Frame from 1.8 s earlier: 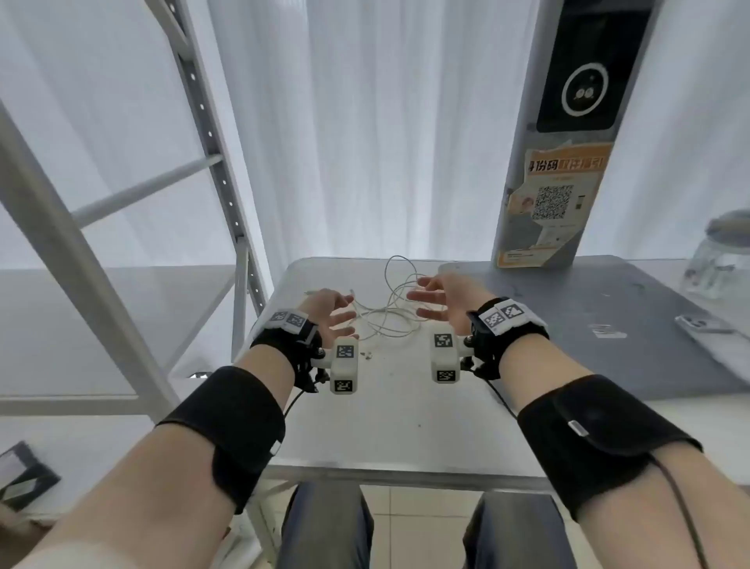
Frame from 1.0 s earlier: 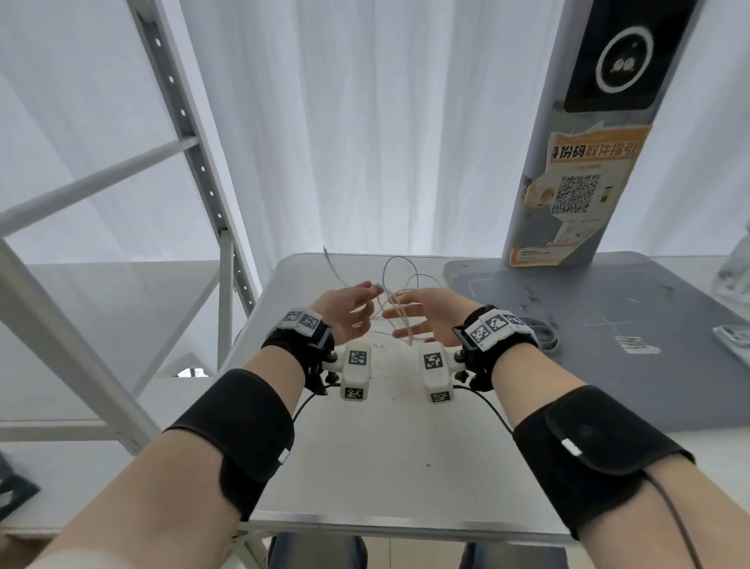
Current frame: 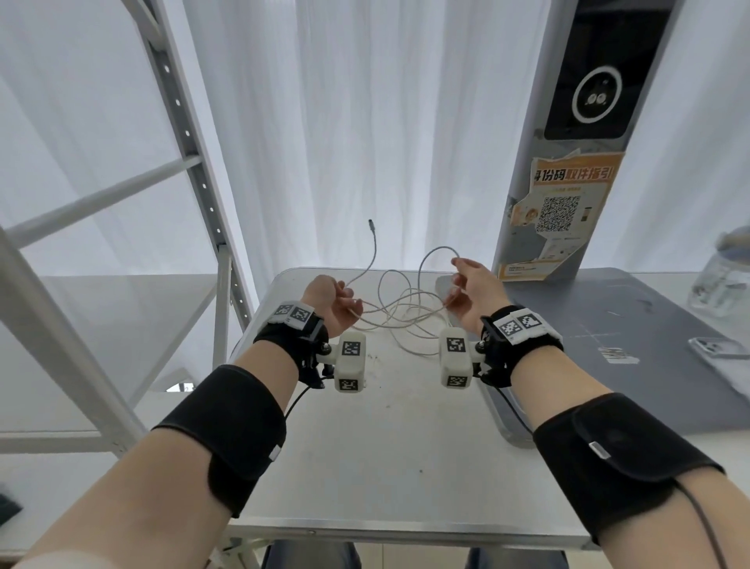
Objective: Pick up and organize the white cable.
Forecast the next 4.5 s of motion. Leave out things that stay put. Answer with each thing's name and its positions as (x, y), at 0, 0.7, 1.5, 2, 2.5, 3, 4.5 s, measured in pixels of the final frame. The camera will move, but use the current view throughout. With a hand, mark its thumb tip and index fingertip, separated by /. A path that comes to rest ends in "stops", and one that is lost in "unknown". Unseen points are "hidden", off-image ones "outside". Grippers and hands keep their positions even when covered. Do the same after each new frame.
white cable: (401, 310) (383, 275) (363, 283) (367, 279) (383, 289) (388, 297) (397, 296)
left hand: (341, 300)/(341, 287) (382, 271)/(395, 277) (378, 214)/(395, 206) (351, 216)/(328, 196) (370, 247)/(369, 217) (387, 235)/(421, 286) (377, 216)/(356, 253)
right hand: (456, 268)/(451, 266) (426, 244)/(418, 239) (413, 254)/(405, 256) (407, 297)/(397, 304) (401, 275)/(398, 274) (397, 260)/(404, 271) (414, 271)/(410, 298)

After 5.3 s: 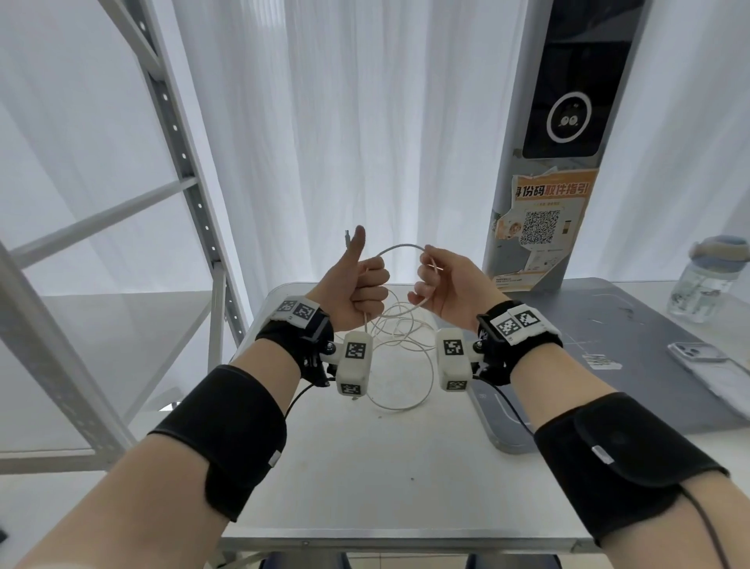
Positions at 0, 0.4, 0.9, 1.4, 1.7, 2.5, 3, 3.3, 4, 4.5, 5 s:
white cable: (395, 309) (395, 325) (393, 326) (393, 325) (394, 303) (382, 301) (395, 330) stops
left hand: (364, 228)/(361, 271) (387, 247)/(372, 286) (391, 261)/(392, 286) (389, 264)/(386, 281) (360, 235)/(353, 259) (345, 237)/(335, 255) (402, 271)/(389, 286) (385, 260)/(381, 277) (393, 273)/(389, 288) (384, 261)/(385, 283) (387, 269)/(387, 291)
right hand: (423, 248)/(425, 263) (398, 250)/(388, 257) (398, 268)/(395, 265) (408, 253)/(402, 251) (386, 266)/(385, 268) (403, 297)/(395, 305) (393, 254)/(401, 290) (404, 254)/(420, 268) (390, 262)/(406, 292) (398, 254)/(403, 283) (393, 262)/(404, 293)

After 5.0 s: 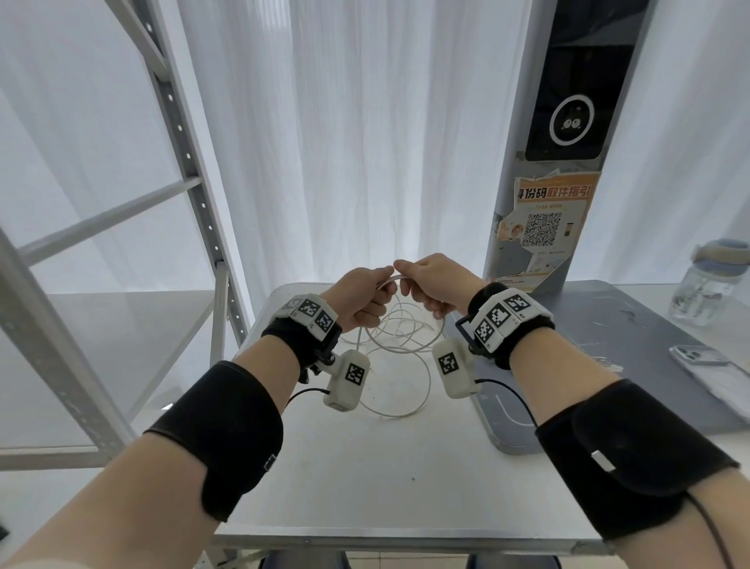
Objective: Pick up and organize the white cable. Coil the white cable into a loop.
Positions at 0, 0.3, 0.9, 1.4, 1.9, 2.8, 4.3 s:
white cable: (398, 332) (399, 332) (390, 328) (399, 332) (396, 319) (397, 314) (405, 305)
left hand: (390, 270)/(389, 292) (396, 270)/(394, 294) (385, 264)/(374, 282) (403, 269)/(387, 289) (383, 248)/(376, 270) (387, 247)/(372, 269) (393, 246)/(375, 272)
right hand: (396, 262)/(406, 293) (394, 260)/(413, 288) (407, 261)/(405, 291) (394, 257)/(410, 285) (424, 238)/(436, 261) (426, 241)/(438, 261) (433, 225)/(441, 251)

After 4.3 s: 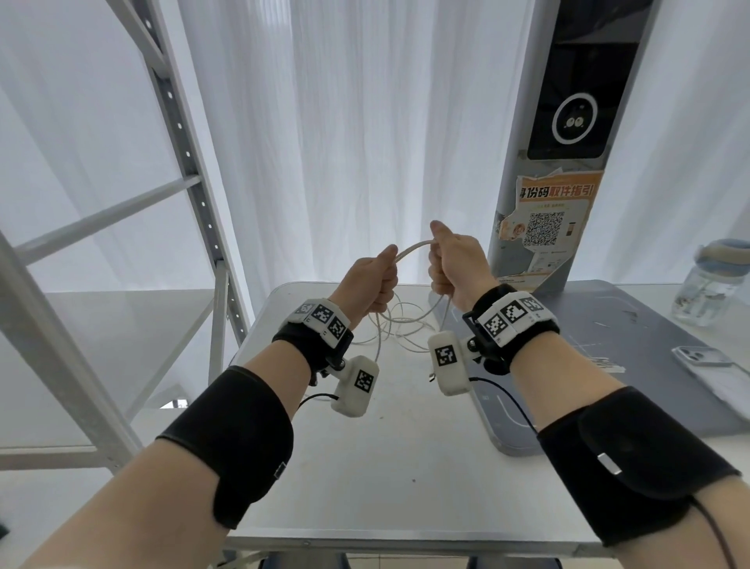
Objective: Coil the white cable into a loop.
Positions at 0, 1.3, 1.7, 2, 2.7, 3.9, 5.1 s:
white cable: (405, 305) (386, 287) (386, 288) (391, 287) (397, 292) (401, 317) (394, 263)
left hand: (394, 246)/(376, 272) (348, 237)/(345, 262) (353, 241)/(349, 266) (362, 244)/(357, 270) (366, 253)/(356, 276) (392, 268)/(387, 287) (359, 246)/(356, 270)
right hand: (434, 225)/(443, 251) (400, 268)/(404, 289) (405, 266)/(406, 280) (409, 266)/(410, 279) (405, 277)/(410, 283) (409, 256)/(411, 278) (381, 278)/(390, 291)

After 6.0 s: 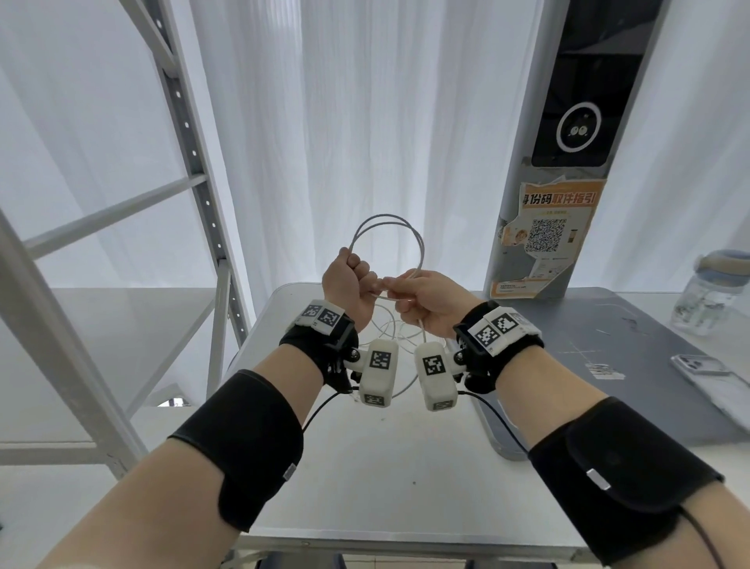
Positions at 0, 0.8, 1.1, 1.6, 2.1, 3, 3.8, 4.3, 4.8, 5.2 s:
white cable: (388, 260) (396, 330) (401, 329) (403, 331) (405, 339) (409, 327) (405, 321) (408, 336) (409, 320) (408, 314)
left hand: (350, 254)/(351, 270) (387, 272)/(394, 289) (396, 270)/(399, 291) (400, 267)/(405, 297) (372, 230)/(391, 274) (391, 262)/(397, 304) (392, 269)/(382, 287) (403, 291)/(405, 306) (404, 270)/(394, 289) (403, 257)/(388, 278)
right hand: (384, 284)/(387, 287) (397, 292)/(403, 297) (410, 260)/(419, 283) (407, 265)/(412, 293) (378, 297)/(395, 313) (393, 280)/(396, 292) (422, 277)/(418, 290) (398, 261)/(411, 303) (420, 265)/(418, 292) (419, 247)/(428, 275)

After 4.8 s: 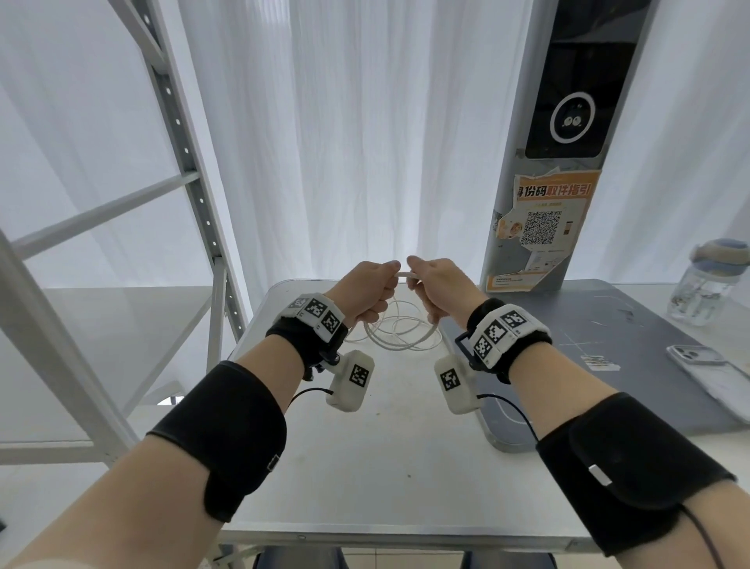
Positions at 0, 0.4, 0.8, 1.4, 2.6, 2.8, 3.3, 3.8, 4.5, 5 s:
white cable: (402, 314) (400, 308) (399, 303) (404, 296) (410, 289) (399, 280) (389, 268) (377, 257) stops
left hand: (396, 264)/(386, 283) (394, 251)/(380, 272) (392, 252)/(380, 278) (390, 248)/(380, 274) (389, 245)/(376, 271) (374, 235)/(365, 264) (352, 230)/(350, 260) (333, 237)/(338, 260) (333, 235)/(346, 255) (336, 243)/(340, 260)
right hand: (412, 259)/(411, 286) (410, 240)/(420, 268) (409, 247)/(419, 277) (417, 241)/(423, 271) (422, 221)/(435, 260) (402, 240)/(428, 264) (397, 252)/(398, 293) (387, 283)/(388, 282) (385, 287)/(389, 282) (368, 291)/(368, 299)

